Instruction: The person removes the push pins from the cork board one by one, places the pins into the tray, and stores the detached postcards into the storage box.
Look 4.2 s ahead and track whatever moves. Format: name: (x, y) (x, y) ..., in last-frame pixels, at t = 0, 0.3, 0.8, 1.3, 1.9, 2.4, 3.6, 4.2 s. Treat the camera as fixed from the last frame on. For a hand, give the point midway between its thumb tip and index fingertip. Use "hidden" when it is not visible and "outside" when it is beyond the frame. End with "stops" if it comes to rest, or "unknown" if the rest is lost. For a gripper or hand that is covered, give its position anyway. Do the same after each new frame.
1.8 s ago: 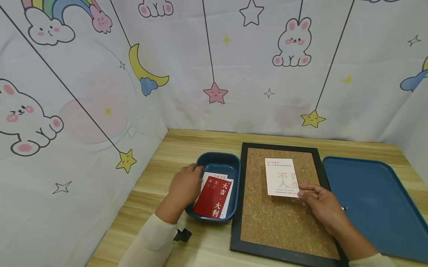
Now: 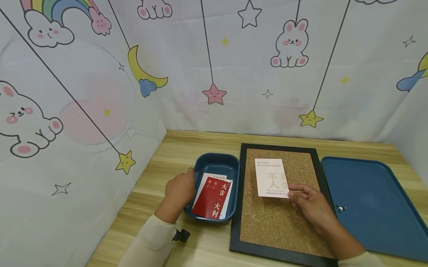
pale pink postcard with gold characters: (272, 178) (270, 178) (268, 178) (265, 178) (263, 179) (259, 178) (253, 180) (249, 180)
right hand: (283, 188) (282, 188) (280, 189) (278, 189) (275, 189) (272, 188) (265, 189) (262, 190)

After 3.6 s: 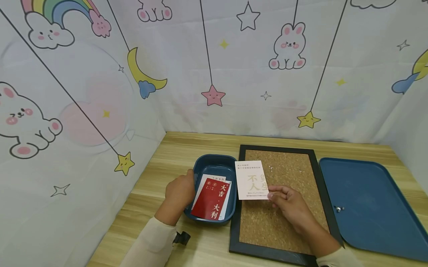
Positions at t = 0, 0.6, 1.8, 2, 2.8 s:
pale pink postcard with gold characters: (251, 180) (248, 181) (239, 183) (238, 183) (230, 189)
right hand: (264, 190) (260, 191) (252, 192) (250, 192) (246, 193)

